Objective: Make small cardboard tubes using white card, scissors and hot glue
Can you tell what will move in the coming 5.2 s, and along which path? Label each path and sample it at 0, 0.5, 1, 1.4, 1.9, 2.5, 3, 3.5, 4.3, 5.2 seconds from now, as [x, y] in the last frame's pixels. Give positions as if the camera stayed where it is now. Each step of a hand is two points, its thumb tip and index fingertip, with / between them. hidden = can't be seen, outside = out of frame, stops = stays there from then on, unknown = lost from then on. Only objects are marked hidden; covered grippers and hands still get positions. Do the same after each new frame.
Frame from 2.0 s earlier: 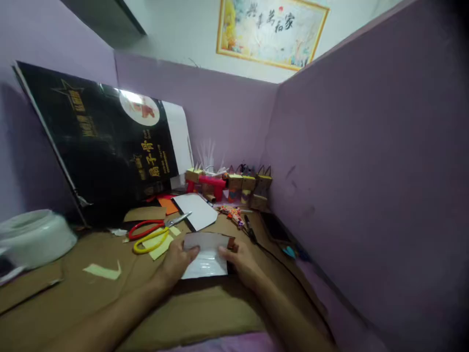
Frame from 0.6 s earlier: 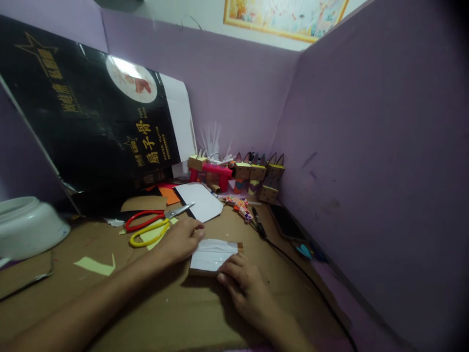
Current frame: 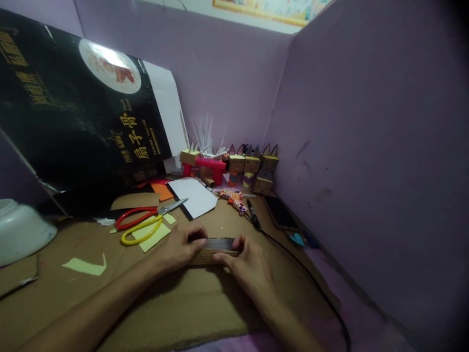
white-faced cardboard piece: [215, 251] [218, 254] [216, 255] [213, 255] [215, 242] [209, 248] [207, 250] [208, 250] [216, 246] [221, 252]
right hand: [217, 256]/[231, 249] [229, 248]/[231, 241] [232, 246]/[232, 252] [219, 267]/[217, 248] [223, 252]/[220, 232] [218, 255]/[213, 237] [220, 259]/[213, 240] [219, 258]/[213, 240] [228, 252]/[227, 233] [231, 254]/[227, 243]

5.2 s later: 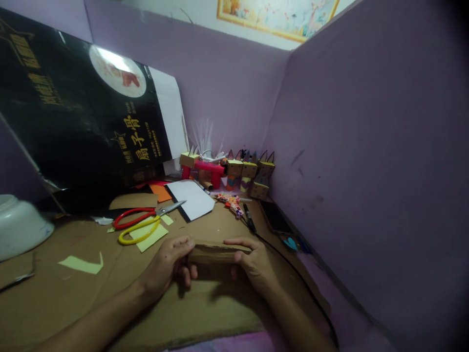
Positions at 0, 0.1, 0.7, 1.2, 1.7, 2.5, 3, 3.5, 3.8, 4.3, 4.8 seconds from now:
white-faced cardboard piece: [217, 252] [218, 252] [215, 244] [209, 248] [203, 254] [210, 275] [210, 275] [210, 275] [211, 274] [209, 277] [206, 281]
colorful patterned hot glue gun: [231, 203] [231, 203] [231, 203] [231, 203] [231, 203] [230, 202] [237, 211] [249, 225] [225, 238] [204, 245] [204, 246]
left hand: [198, 241]/[195, 254] [195, 236]/[195, 251] [204, 255]/[197, 265] [191, 263]/[196, 251] [181, 249]/[187, 262] [180, 290]/[207, 262] [181, 294]/[208, 261] [193, 306]/[205, 271] [197, 312]/[207, 279] [198, 314]/[205, 285] [197, 318]/[202, 297]
right hand: [227, 254]/[223, 245] [228, 254]/[224, 244] [255, 231]/[244, 222] [264, 218]/[262, 219] [215, 242]/[215, 252] [234, 205]/[239, 208] unknown

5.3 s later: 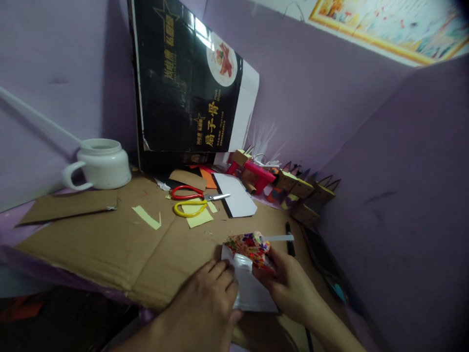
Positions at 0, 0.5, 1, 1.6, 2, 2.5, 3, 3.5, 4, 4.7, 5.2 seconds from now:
colorful patterned hot glue gun: [251, 249] [259, 249] [266, 251] [278, 254] [293, 258] [278, 258] [286, 261] [295, 263] [304, 266] [283, 224] [274, 205]
left hand: [235, 313]/[240, 296] [236, 311]/[241, 292] [238, 309]/[243, 289] [237, 308]/[242, 290] [235, 309]/[242, 292] [235, 307]/[242, 291] [235, 305]/[242, 288] [235, 304]/[243, 287] [236, 301]/[243, 286] stops
right hand: [254, 270]/[247, 250] [263, 270]/[256, 260] [271, 273]/[264, 263] [279, 275]/[273, 264] [290, 279]/[282, 255] [278, 278]/[271, 263] [285, 279]/[278, 265] [292, 281]/[286, 269] [299, 285]/[293, 273] unknown

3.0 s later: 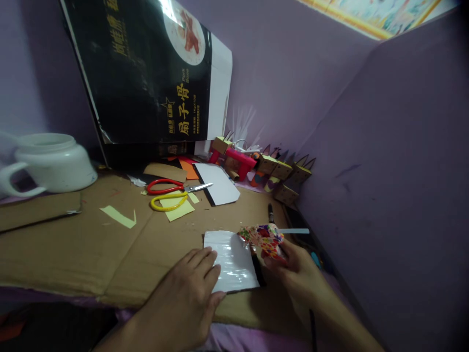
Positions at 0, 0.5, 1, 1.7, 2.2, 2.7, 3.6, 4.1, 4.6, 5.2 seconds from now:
white-faced cardboard piece: [231, 261] [230, 261] [231, 261] [231, 262] [233, 261] [233, 262] [235, 274] [227, 264] [223, 288] [223, 281]
colorful patterned hot glue gun: [264, 241] [272, 241] [280, 243] [262, 207] [253, 189] [252, 194] [259, 196] stops
left hand: [216, 289]/[224, 273] [216, 289]/[224, 272] [217, 286]/[224, 270] [217, 286]/[224, 269] [217, 283]/[225, 269] [214, 286]/[224, 269] [210, 269]/[213, 271] [189, 273]/[213, 261] [190, 280]/[189, 276] [181, 277]/[197, 271]
right hand: [265, 258]/[258, 245] [271, 258]/[266, 248] [277, 260]/[272, 251] unknown

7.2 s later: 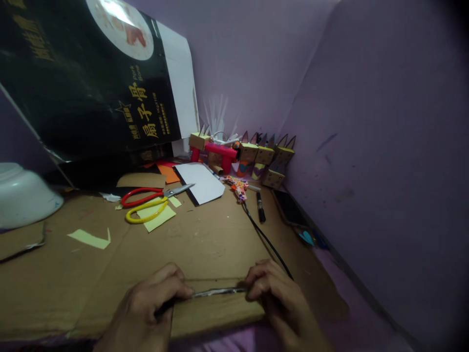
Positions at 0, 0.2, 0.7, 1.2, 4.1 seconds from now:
white-faced cardboard piece: [215, 304] [217, 302] [220, 298] [210, 303] [226, 294]
left hand: [180, 299]/[192, 310] [181, 294]/[196, 302] [170, 308]/[199, 278] [199, 315]/[202, 290] [190, 307]/[196, 285]
right hand: [268, 297]/[258, 305] [258, 308]/[250, 264] [226, 308]/[224, 282] [224, 308]/[223, 293] [263, 283]/[244, 268]

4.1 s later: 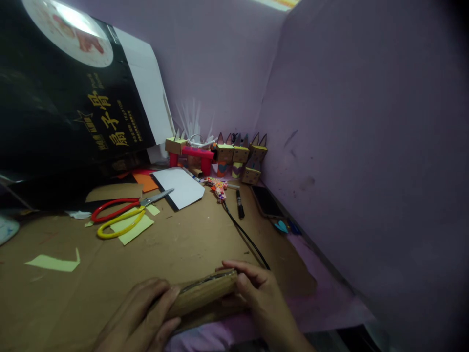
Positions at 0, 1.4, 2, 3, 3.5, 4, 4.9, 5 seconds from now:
white-faced cardboard piece: [202, 293] [193, 285] hidden [197, 278] [200, 279] [206, 276] [210, 276] [210, 277]
left hand: [167, 314]/[173, 291] [168, 301]/[185, 276] [188, 294]/[205, 267] [174, 294]/[185, 273] [175, 293]/[189, 272] [189, 288]/[203, 268] [190, 294]/[209, 278] [190, 292]/[209, 278]
right hand: [233, 276]/[220, 265] [128, 217]/[126, 216] [81, 220]/[81, 220] [239, 270]/[236, 269] [225, 284]/[216, 276] [228, 287]/[216, 277] [229, 279]/[224, 269] [229, 278]/[223, 263]

